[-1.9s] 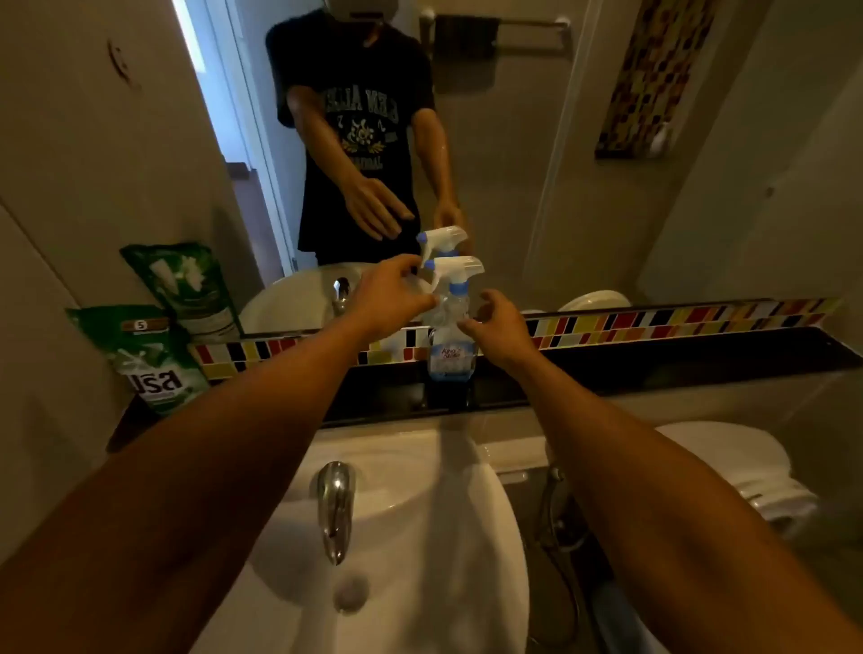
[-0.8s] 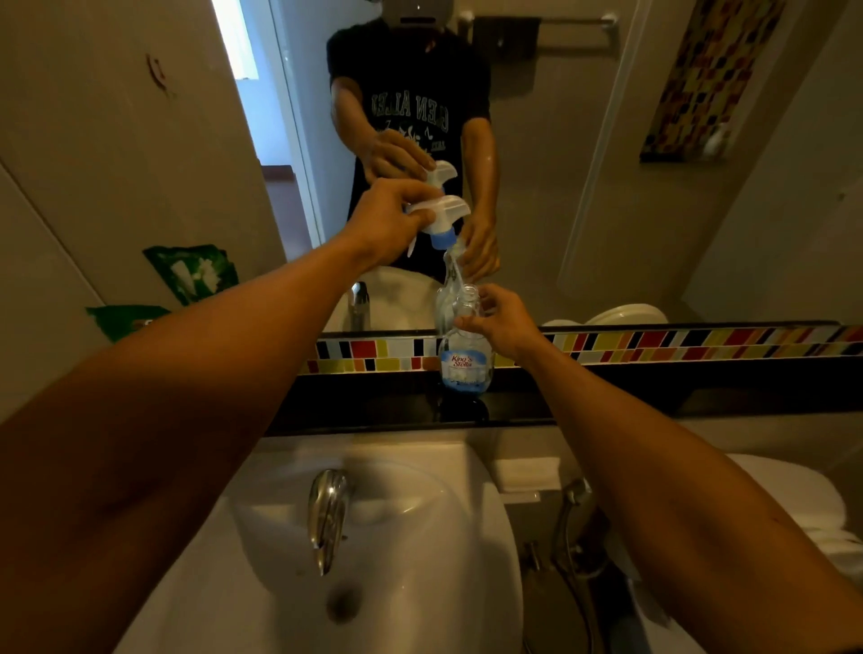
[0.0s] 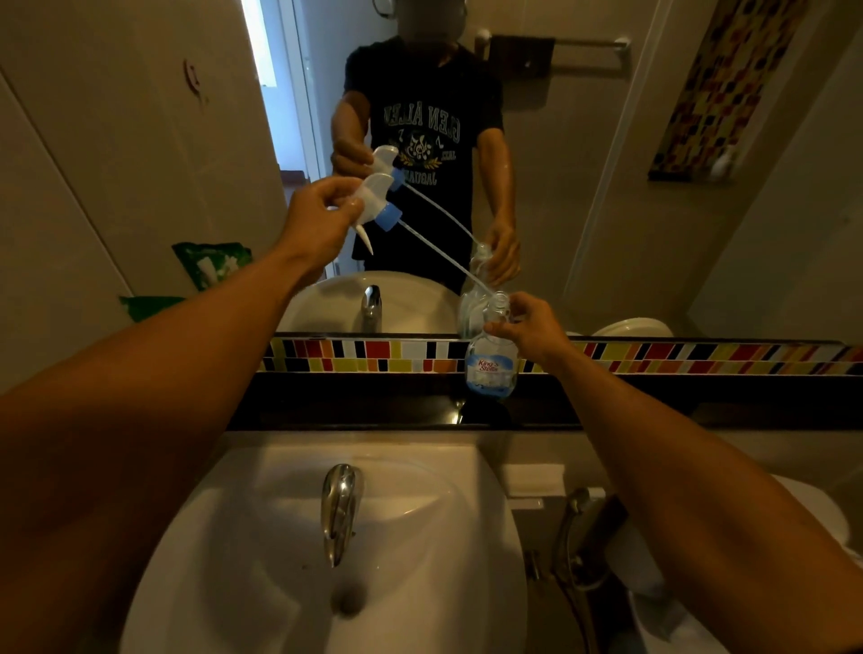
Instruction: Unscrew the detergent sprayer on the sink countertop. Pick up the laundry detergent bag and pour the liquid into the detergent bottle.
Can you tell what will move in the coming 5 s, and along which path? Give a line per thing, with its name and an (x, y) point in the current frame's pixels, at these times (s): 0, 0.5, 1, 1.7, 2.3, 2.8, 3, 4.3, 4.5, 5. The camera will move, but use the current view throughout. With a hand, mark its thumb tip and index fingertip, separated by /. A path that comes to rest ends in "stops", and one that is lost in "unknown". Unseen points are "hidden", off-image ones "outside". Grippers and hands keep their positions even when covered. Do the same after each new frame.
white and blue trigger sprayer head: (372, 198) (330, 262) (317, 311) (331, 380) (331, 387) (313, 396) (313, 396) (313, 396) hidden hidden
clear bottle with blue label: (492, 359) (482, 356) (472, 366) (402, 371) stops
green detergent refill pouch: (148, 307) (148, 307) (148, 307) (148, 307) (148, 307) (148, 307) (148, 307) outside (11, 378) (179, 394)
left hand: (362, 200)/(364, 185) (321, 268)/(323, 258) (309, 319)/(315, 314) (326, 389)/(328, 384) (320, 394)/(324, 391) (225, 376)/(231, 371) (159, 369)/(167, 369) (170, 336)/(172, 333) (193, 332)/(198, 326) (275, 313)/(277, 305)
right hand: (489, 327)/(494, 308) (485, 327)/(492, 309) (473, 334)/(478, 316) (396, 338)/(399, 318) (407, 364)/(423, 332) (311, 371)/(311, 359) (266, 368)/(271, 351) (255, 362)/(251, 364) (283, 365)/(275, 359) (348, 353)/(360, 331)

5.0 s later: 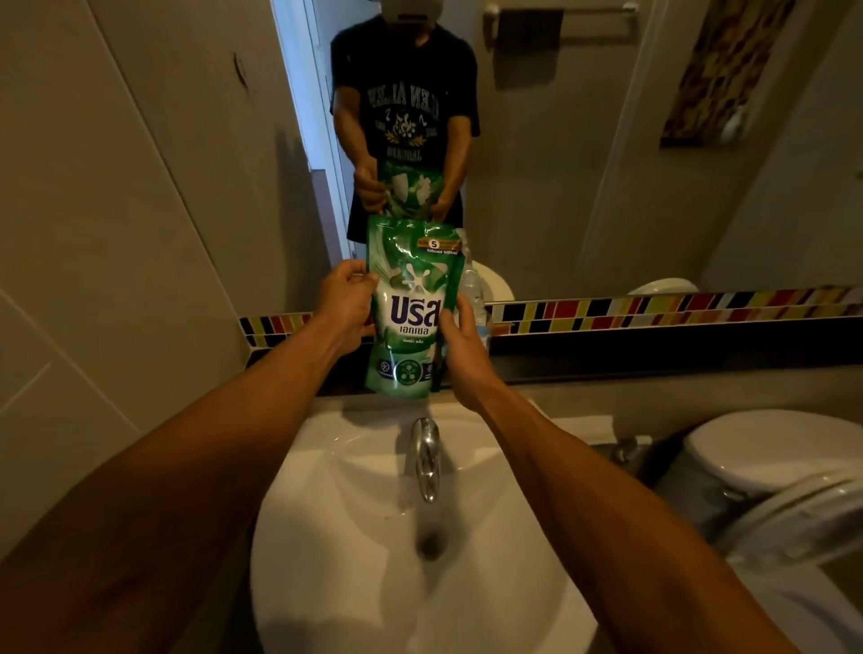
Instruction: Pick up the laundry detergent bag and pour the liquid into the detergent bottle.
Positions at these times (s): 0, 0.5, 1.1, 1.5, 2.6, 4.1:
green detergent refill pouch: (411, 306) (423, 307) (423, 301) (420, 299) (418, 295) (412, 289)
left hand: (377, 276)/(380, 268) (396, 276)/(391, 251) (405, 257)/(405, 234) (406, 253)/(406, 231) (408, 248)/(405, 225) (404, 242)/(406, 218)
right hand: (442, 308)/(446, 290) (432, 328)/(467, 284) (438, 319)/(467, 286) (435, 312)/(464, 276) (431, 307)/(462, 277) (426, 303)/(458, 277)

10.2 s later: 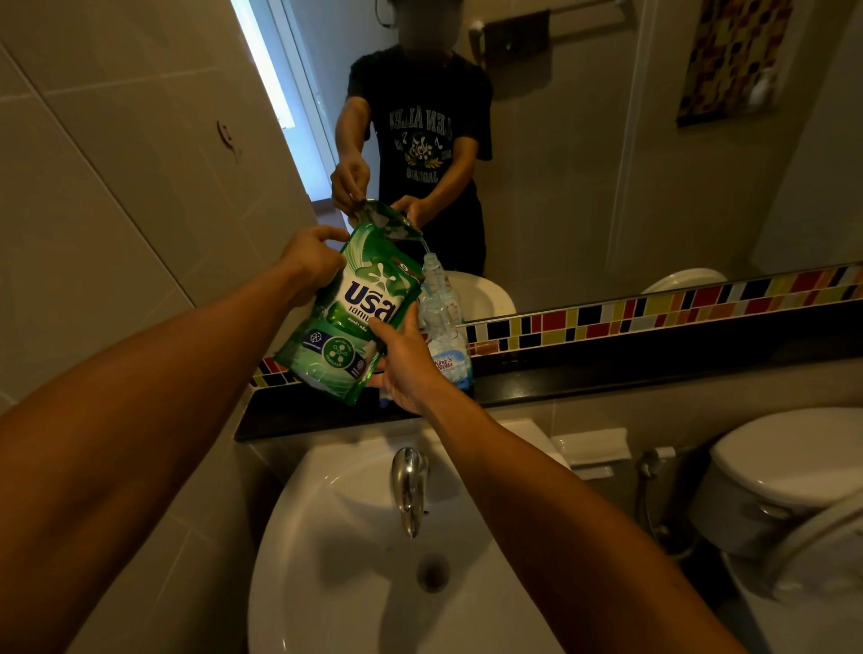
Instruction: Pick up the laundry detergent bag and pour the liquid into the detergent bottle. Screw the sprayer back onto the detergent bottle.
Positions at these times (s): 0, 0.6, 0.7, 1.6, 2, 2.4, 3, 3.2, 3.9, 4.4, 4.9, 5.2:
white and blue trigger sprayer head: hidden hidden hidden hidden (387, 383) (387, 383) (387, 383) (387, 383) (387, 383) (385, 381) (356, 364) (313, 329)
clear bottle with blue label: (449, 351) (449, 351) (449, 351) (449, 351) (449, 351) (449, 351) (449, 351) (449, 351) (449, 351) (444, 356) (453, 364) (457, 371)
green detergent refill pouch: (356, 312) (378, 334) (381, 338) (335, 363) (260, 368) (237, 368) stops
left hand: (342, 261)/(348, 238) (347, 296)/(349, 282) (350, 306)/(354, 296) (307, 354)/(307, 348) (234, 364)/(235, 360) (215, 369)/(213, 362) (236, 391)/(220, 395) (279, 407)/(269, 402) (389, 389)/(365, 378) (394, 387)/(382, 380) (363, 372)/(353, 361) (322, 337)/(307, 324)
right hand: (366, 326)/(396, 295) (388, 343)/(409, 311) (392, 345)/(410, 316) (384, 349)/(378, 349) (317, 354)/(310, 356) (291, 353)/(283, 354) (310, 374)/(322, 356) (331, 384)/(351, 362) (438, 357)/(469, 322) (429, 337)/(441, 314) (431, 334)/(443, 314) (426, 343)/(434, 320)

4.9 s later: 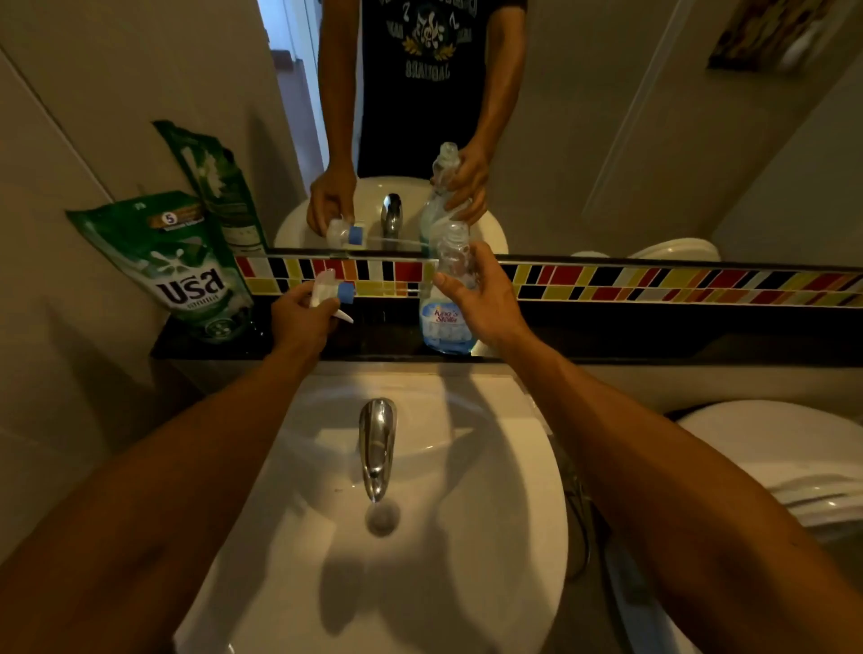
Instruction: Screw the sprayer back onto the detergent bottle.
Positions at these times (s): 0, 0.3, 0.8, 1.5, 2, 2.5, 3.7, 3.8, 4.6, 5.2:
white and blue trigger sprayer head: (326, 289) (275, 235) (184, 132) (260, 115) (345, 171) (347, 181) (355, 165) (357, 165) (332, 155) (356, 152)
clear bottle with blue label: (449, 310) (457, 323) (479, 363) (458, 342) (433, 335) (425, 339) (422, 342) (423, 343) (411, 339) (421, 334)
left hand: (335, 301)/(322, 284) (288, 250)/(267, 226) (205, 150)/(169, 107) (277, 155)/(253, 84) (352, 212)/(347, 141) (389, 222)/(345, 155) (385, 204)/(350, 127) (379, 206)/(350, 124) (378, 193)/(322, 111) (376, 196)/(336, 110)
right hand: (439, 274)/(454, 248) (436, 287)/(449, 258) (441, 328)/(459, 285) (414, 306)/(433, 260) (381, 291)/(414, 234) (372, 296)/(409, 234) (372, 296)/(401, 237) (372, 296)/(399, 239) (351, 288)/(375, 244) (365, 282)/(385, 239)

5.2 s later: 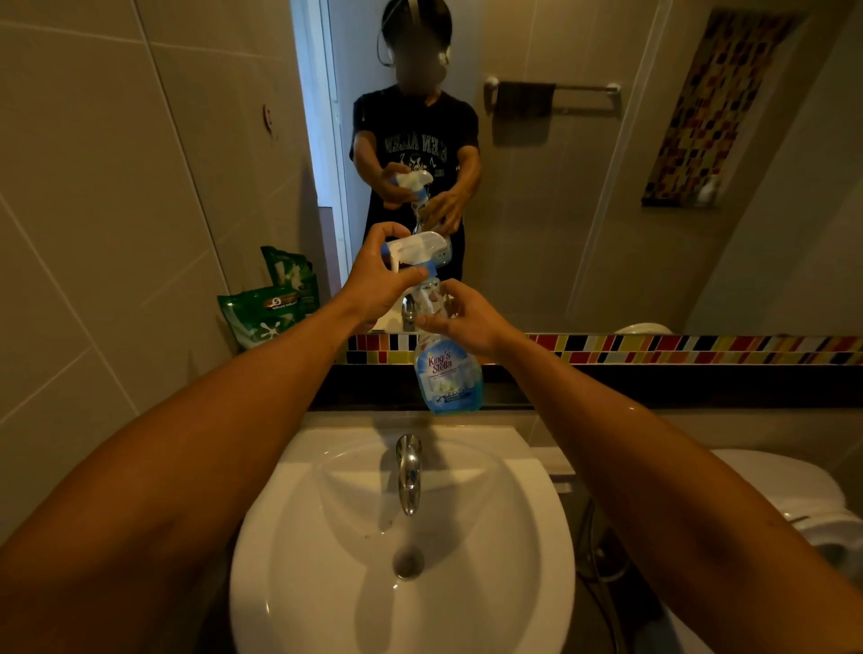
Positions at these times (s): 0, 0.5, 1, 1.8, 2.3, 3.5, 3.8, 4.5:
white and blue trigger sprayer head: (418, 251) (413, 249) (412, 249) (408, 248) (410, 250) (420, 256) (425, 263) (491, 292)
clear bottle with blue label: (446, 364) (444, 362) (441, 361) (437, 360) (437, 361) (436, 370) (438, 374) (492, 358)
left hand: (427, 272)/(409, 233) (423, 270)/(407, 232) (423, 269)/(405, 232) (427, 264)/(401, 232) (428, 265)/(403, 234) (436, 273)/(419, 239) (441, 282)/(425, 248) (470, 356)/(479, 354)
right hand: (417, 321)/(426, 300) (416, 318)/(424, 296) (412, 317)/(421, 297) (407, 314)/(416, 289) (407, 317)/(415, 296) (421, 329)/(418, 304) (423, 334)/(421, 310) (483, 336)/(486, 315)

